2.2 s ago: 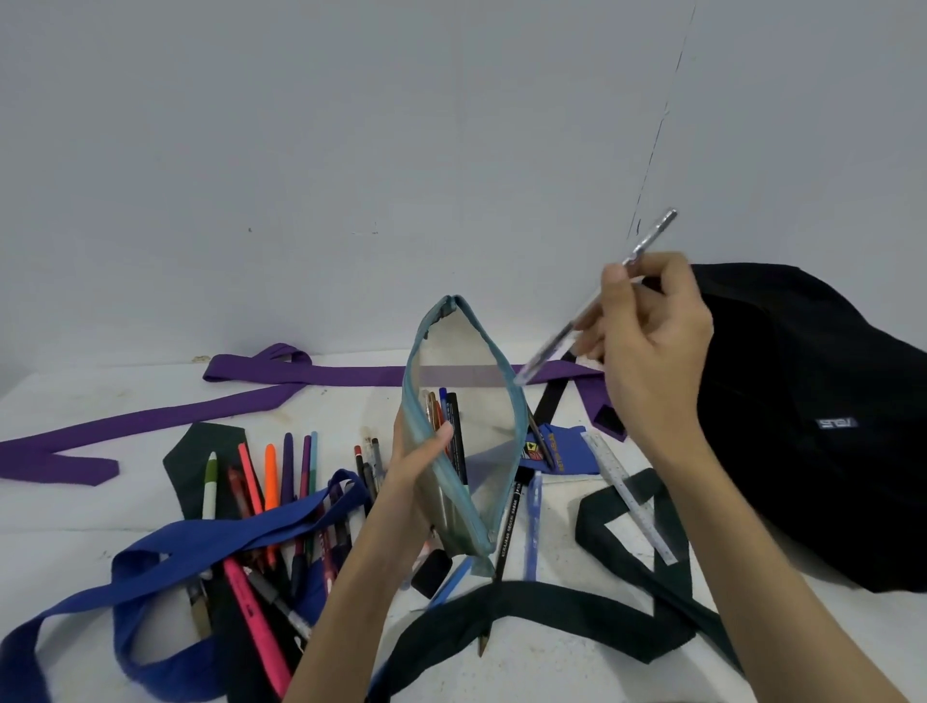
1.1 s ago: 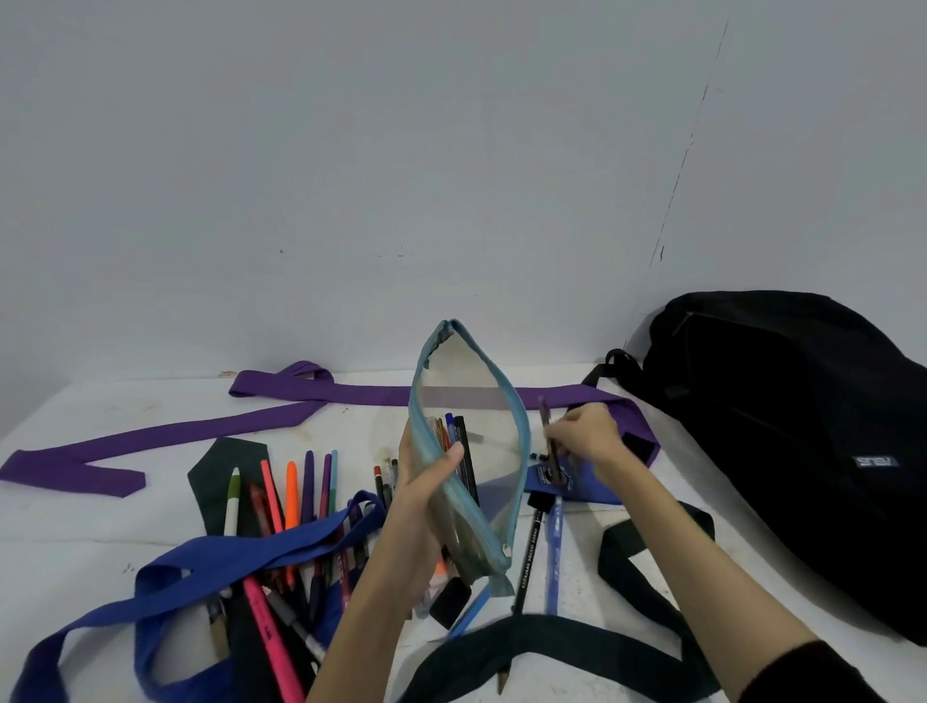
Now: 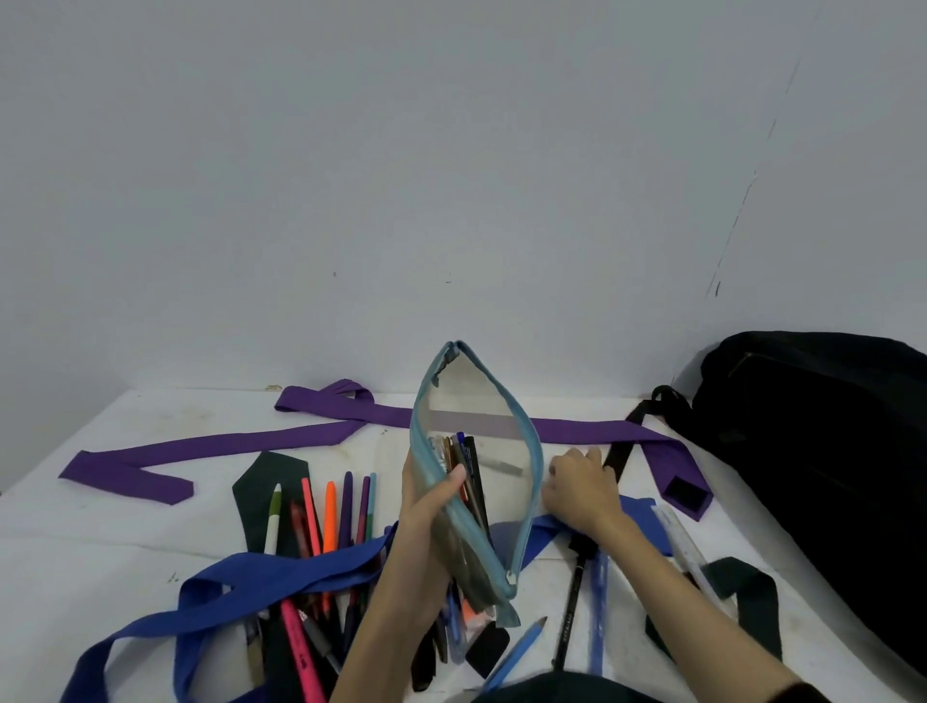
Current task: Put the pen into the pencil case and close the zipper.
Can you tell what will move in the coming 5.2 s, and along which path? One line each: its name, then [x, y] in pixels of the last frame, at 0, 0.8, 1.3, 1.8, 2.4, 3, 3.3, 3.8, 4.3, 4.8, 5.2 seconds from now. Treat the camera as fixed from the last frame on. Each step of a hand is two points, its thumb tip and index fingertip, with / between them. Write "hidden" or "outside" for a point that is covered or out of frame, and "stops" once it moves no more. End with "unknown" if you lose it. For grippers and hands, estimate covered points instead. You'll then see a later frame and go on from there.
translucent pencil case with blue zipper: [475, 474] [491, 481] [486, 473] [495, 476] [494, 475] [486, 475] [501, 480] [444, 460] [417, 457] [475, 481] [503, 502]
clear pen with black grip: hidden [518, 441] [489, 470] [494, 471] [497, 473] [488, 473] [491, 469] [451, 459] [429, 458] [482, 480] [516, 495]
translucent blue pen: [598, 612] [598, 612] [598, 612] [618, 513] [476, 483] [468, 480] [473, 472] [428, 470] [406, 471] [460, 489] hidden
black pencil: [569, 620] [569, 620] [569, 620] [569, 620] [569, 620] [587, 580] [701, 388] [447, 472] [421, 469] [477, 491] [510, 508]
black eraser: [487, 648] [487, 648] [487, 648] [487, 648] [487, 648] [487, 648] [487, 648] [487, 648] [538, 544] [596, 427] [483, 443]
left hand: [486, 487]/[466, 456] [502, 483]/[472, 451] [485, 483]/[468, 448] [501, 492]/[470, 460] [495, 486]/[470, 449] [484, 482]/[465, 452] [507, 483]/[457, 440] [443, 464]/[428, 434] [413, 456]/[405, 430] [477, 480]/[470, 456] [513, 489]/[500, 486]
right hand: [558, 479]/[559, 483] [505, 387]/[517, 408] [579, 500]/[615, 514] [608, 467]/[612, 469] [601, 389]/[600, 412] [568, 505]/[582, 527] [701, 328]/[712, 352] [590, 410]/[592, 427] [468, 647]/[522, 621] [575, 414]/[598, 416] [530, 396]/[504, 375]

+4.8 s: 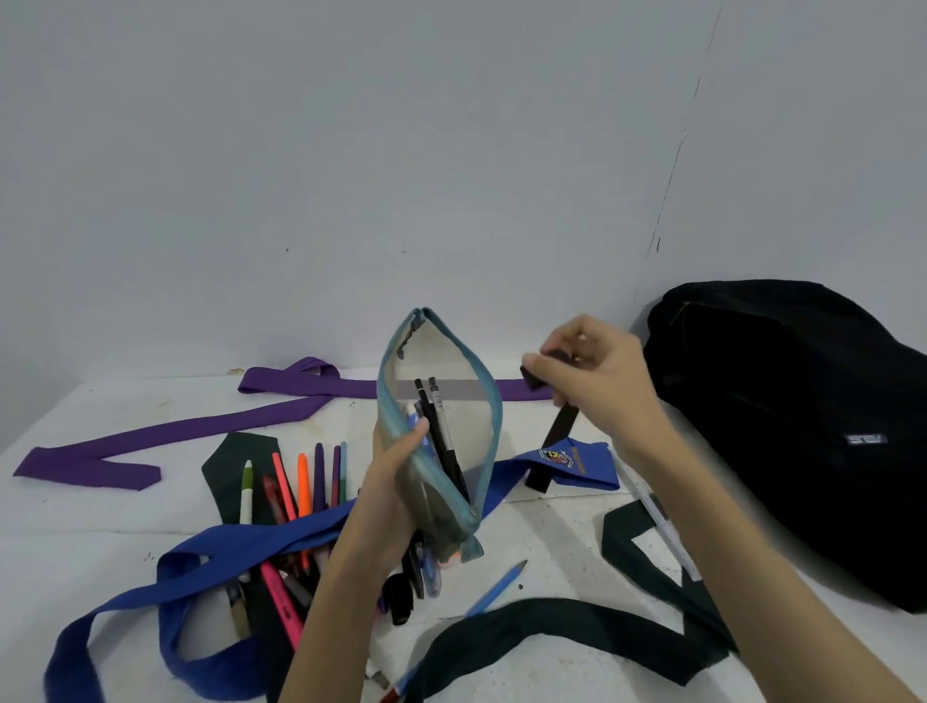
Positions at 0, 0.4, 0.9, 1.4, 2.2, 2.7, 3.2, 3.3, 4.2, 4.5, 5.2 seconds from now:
translucent pencil case with blue zipper: [439, 432] [466, 449] [400, 428] [410, 427] [470, 438] [488, 449] [471, 467] [447, 474] [74, 492] [21, 482] [184, 497]
clear pen with black grip: [445, 431] [478, 442] [416, 429] [423, 430] [480, 432] [500, 445] hidden hidden hidden hidden hidden
black pencil: [437, 435] [469, 447] [409, 440] [417, 439] [477, 440] [496, 453] hidden hidden hidden hidden hidden
black eraser: [543, 368] [444, 397] [380, 393] [390, 390] [447, 387] [467, 398] [439, 406] [417, 410] [60, 425] [7, 412] hidden
blue pencil with red end: [466, 620] [466, 620] [466, 620] [534, 507] [445, 421] [463, 433] [440, 448] [415, 454] outside outside [126, 482]
clear plastic ruler: [660, 519] [660, 519] [660, 519] [660, 519] [654, 512] [652, 509] [523, 406] [467, 455] outside outside [133, 481]
blue necktie: [274, 538] [274, 538] [274, 538] [274, 538] [274, 538] [274, 538] [267, 527] [266, 524] [253, 503] [129, 572] [55, 547]
left hand: [438, 427]/[434, 413] [472, 433]/[464, 438] [401, 422]/[415, 413] [414, 428]/[414, 414] [478, 434]/[461, 415] [484, 453]/[481, 438] [477, 456]/[451, 456] [452, 465]/[437, 452] [39, 493]/[123, 458] outside/[73, 451] [168, 481]/[199, 477]
right hand: [524, 359]/[544, 358] [483, 347]/[458, 330] [497, 575]/[484, 561] [574, 492]/[569, 493] [492, 410]/[508, 438] [648, 483]/[651, 492] [518, 378]/[530, 388] [460, 438]/[468, 448] [278, 479]/[271, 480] [181, 507]/[139, 494] [378, 504]/[373, 506]

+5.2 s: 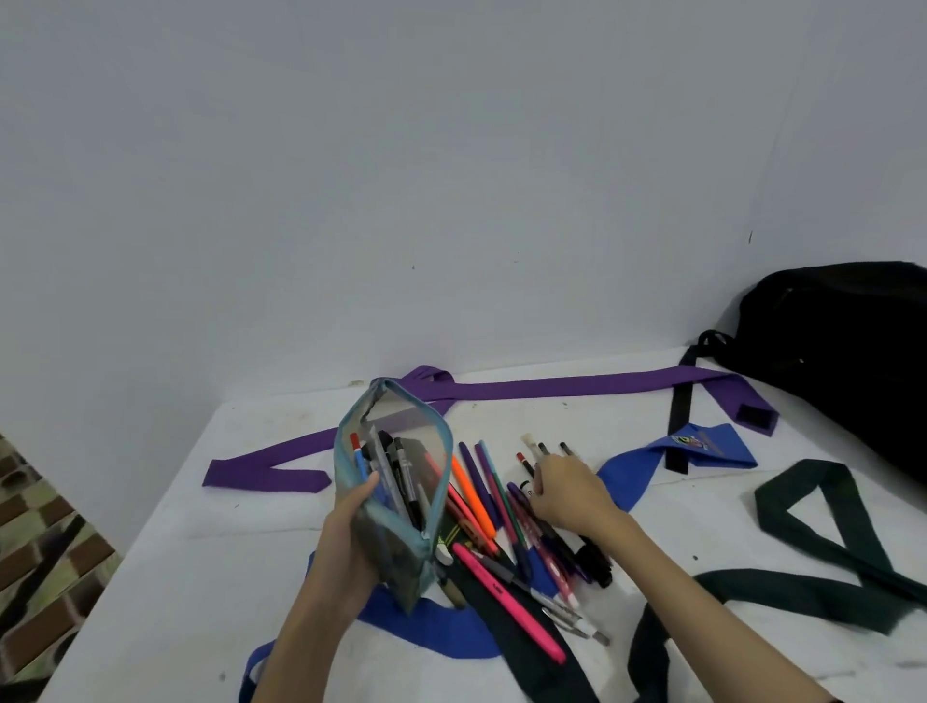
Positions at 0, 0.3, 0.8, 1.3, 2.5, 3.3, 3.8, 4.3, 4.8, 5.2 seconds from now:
translucent pencil case with blue zipper: [394, 490] [342, 503] [409, 482] [424, 491] [437, 477] [428, 486] [463, 482] [453, 481] [429, 465] [425, 461]
blue pencil with red end: [368, 475] [318, 493] [389, 462] hidden hidden hidden hidden hidden hidden hidden
clear plastic ruler: [388, 473] [337, 487] hidden hidden hidden hidden hidden hidden hidden hidden
white marker with black cap: [579, 539] [549, 499] [423, 467] [401, 483] [412, 471] [400, 477] [434, 466] [425, 466] [399, 453] [395, 454]
orange highlighter: [597, 503] [597, 503] [597, 503] [595, 500] [455, 480] [445, 489] [478, 484] [483, 487] [459, 458] [456, 453]
pair of clear black-capped pens: hidden hidden hidden hidden [589, 482] [566, 483] [537, 394] [458, 457] [433, 445] [429, 445]
blue and clear pen: [581, 513] [581, 513] [581, 513] [581, 513] [581, 513] [581, 513] [581, 513] [581, 513] [581, 513] [564, 450]
left hand: [388, 475]/[394, 473] [341, 494]/[357, 495] [408, 479]/[425, 447] [411, 493]/[428, 470] [426, 475]/[447, 454] [413, 488]/[435, 469] [460, 482]/[465, 462] [458, 472]/[452, 447] [424, 459]/[435, 450] [430, 464]/[438, 453]
right hand: [540, 491]/[543, 492] [524, 444]/[535, 454] [413, 415]/[423, 379] [569, 461]/[589, 478] [568, 406]/[574, 412] [533, 483]/[561, 485] [507, 373]/[514, 382] [489, 455]/[446, 411] [563, 443]/[559, 449] [557, 440]/[566, 443]

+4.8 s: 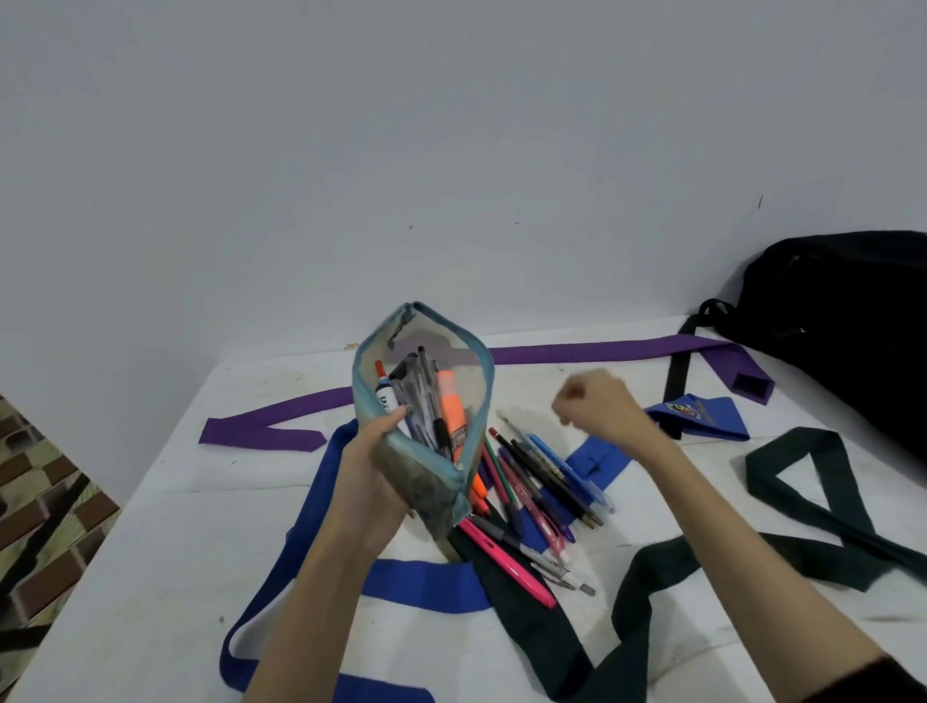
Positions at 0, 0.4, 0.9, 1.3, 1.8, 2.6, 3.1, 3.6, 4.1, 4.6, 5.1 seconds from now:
translucent pencil case with blue zipper: [423, 423] [419, 420] [457, 437] [447, 411] [418, 430] [423, 428] [453, 430] [459, 437] [447, 434] [394, 435] [406, 441]
white marker with black cap: [392, 409] [389, 411] [422, 415] [407, 416] [388, 416] [394, 418] hidden hidden hidden hidden hidden
orange highlighter: [453, 417] [450, 412] [496, 424] [473, 410] [443, 429] [451, 426] [475, 431] [489, 439] [476, 431] [426, 433] [435, 438]
pair of clear black-capped pens: [427, 403] [423, 402] [466, 397] hidden hidden hidden hidden hidden hidden hidden hidden
blue and clear pen: [569, 471] [558, 410] [457, 418] [446, 398] [412, 414] [424, 416] [450, 422] [459, 422] [447, 420] [399, 436] [408, 435]
pair of cream and brown pens: [549, 467] [549, 467] [549, 467] [549, 467] [549, 467] [543, 455] [541, 323] [484, 360] [469, 349] [409, 437] [420, 434]
black pencil with red end: [539, 477] [539, 477] [539, 477] [539, 477] [539, 477] [539, 477] [539, 477] [539, 477] [539, 477] [539, 477] [538, 434]
left hand: [418, 417]/[430, 410] [424, 422]/[433, 413] [459, 423]/[472, 418] [474, 440]/[485, 421] [431, 443]/[447, 429] [418, 413]/[441, 402] [458, 445]/[473, 431] [470, 442]/[482, 423] [448, 440]/[464, 423] [403, 448]/[417, 416] [413, 456]/[424, 429]
right hand: [559, 406]/[554, 413] [553, 404]/[562, 406] [468, 355]/[493, 366] [485, 357]/[495, 379] [525, 443]/[542, 451] [521, 461]/[541, 461] [528, 288]/[531, 307] [463, 344]/[473, 367] [462, 303]/[477, 353] [521, 383]/[529, 401] [540, 427]/[544, 434]

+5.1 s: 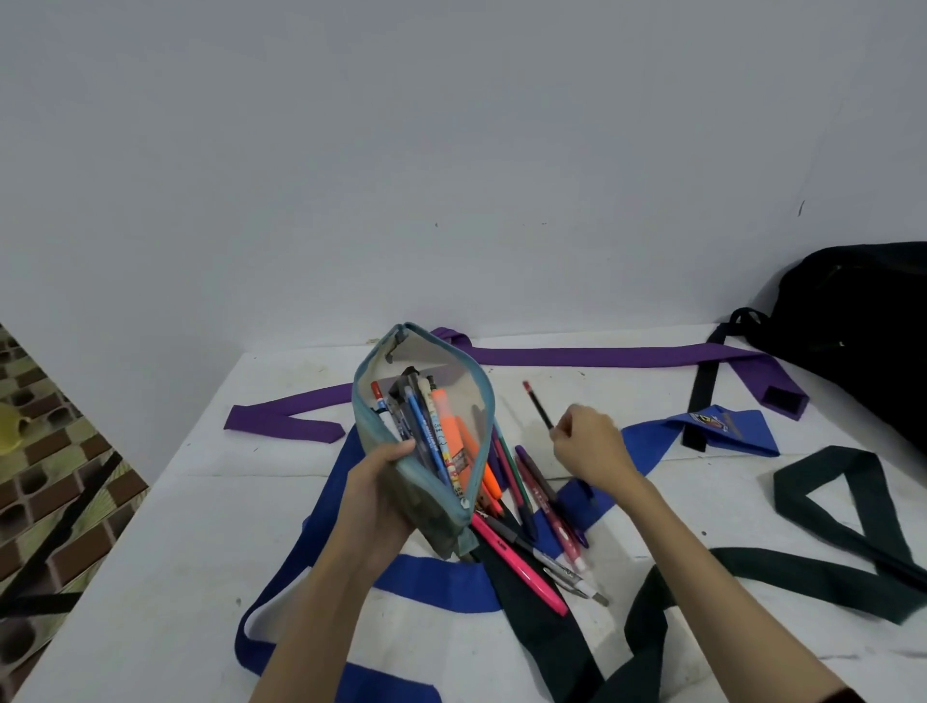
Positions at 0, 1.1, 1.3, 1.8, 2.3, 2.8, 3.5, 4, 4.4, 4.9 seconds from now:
translucent pencil case with blue zipper: [423, 438] [469, 431] [457, 419] [449, 413] [455, 421] [473, 426] [429, 429] [460, 434] [483, 443] [405, 429]
orange highlighter: [452, 436] [501, 433] [491, 416] [475, 413] [479, 422] [471, 424] [459, 427] [484, 435] [464, 432] [438, 428]
blue and clear pen: [426, 432] [478, 427] [466, 411] [450, 405] [460, 414] hidden hidden hidden hidden hidden
pair of cream and brown pens: [439, 432] [488, 427] [479, 411] [463, 414] [469, 425] [460, 426] [446, 428] [471, 431] [451, 431] [426, 430]
black pencil with red end: [556, 438] [469, 417] [451, 406] [434, 401] [437, 404] hidden hidden hidden hidden hidden
purple pen: [550, 496] [550, 496] [550, 496] [550, 496] [561, 437] [490, 400] [429, 423] [456, 425] [434, 423] [406, 421]
pink pen with white tip: [552, 516] [552, 516] [552, 516] [552, 516] [552, 516] [552, 516] [550, 513] [576, 326] [491, 419] [396, 427]
left hand: [429, 453]/[442, 427] [442, 399]/[483, 403] [463, 398]/[482, 400] [453, 443]/[474, 418] [468, 448]/[480, 407] [478, 439]/[504, 414] [434, 445]/[449, 409] [462, 453]/[479, 422] [488, 463]/[496, 433] [412, 445]/[423, 412]
right hand: [558, 430]/[562, 438] [527, 373]/[524, 404] [515, 360]/[509, 388] [541, 371]/[535, 406] [550, 423]/[571, 446] [476, 375]/[492, 398] [538, 492]/[558, 491] [552, 330]/[543, 346] [465, 404]/[510, 434] [512, 434]/[527, 446]

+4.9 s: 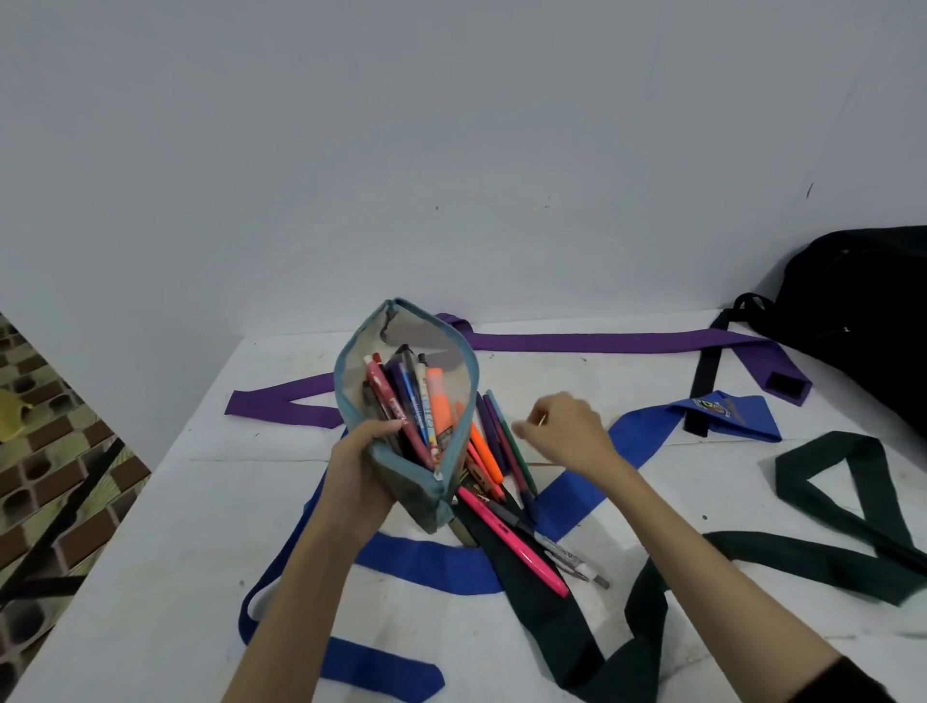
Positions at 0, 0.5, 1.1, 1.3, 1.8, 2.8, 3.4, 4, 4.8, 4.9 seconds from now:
translucent pencil case with blue zipper: [407, 413] [406, 421] [428, 424] [429, 421] [468, 417] [479, 424] [488, 422] [476, 419] [471, 406] [471, 407]
orange highlighter: [440, 412] [438, 418] [458, 419] [461, 417] [479, 419] [514, 425] [520, 407] [512, 409] hidden hidden
pink pen with white tip: [398, 410] [395, 418] [417, 420] [421, 417] [459, 407] [456, 400] [462, 400] [453, 405] [448, 390] [448, 391]
pair of pink and green pencils: [513, 454] [510, 450] [532, 452] [545, 410] [501, 338] [491, 335] [488, 329] [507, 333] [488, 357] [488, 368]
left hand: [414, 428]/[424, 396] [405, 440]/[419, 405] [427, 444]/[442, 408] [429, 441]/[444, 402] [479, 430]/[488, 394] [488, 427]/[489, 396] [491, 428]/[501, 397] [477, 427]/[496, 395] [472, 411]/[486, 383] [473, 413]/[486, 382]
right hand: [514, 419]/[529, 431] [500, 468]/[532, 454] [515, 460]/[537, 463] [531, 415]/[544, 427] [474, 368]/[488, 390] [470, 322]/[474, 349] [480, 314]/[483, 332] [485, 320]/[495, 324] [465, 353]/[510, 374] [465, 365]/[513, 387]

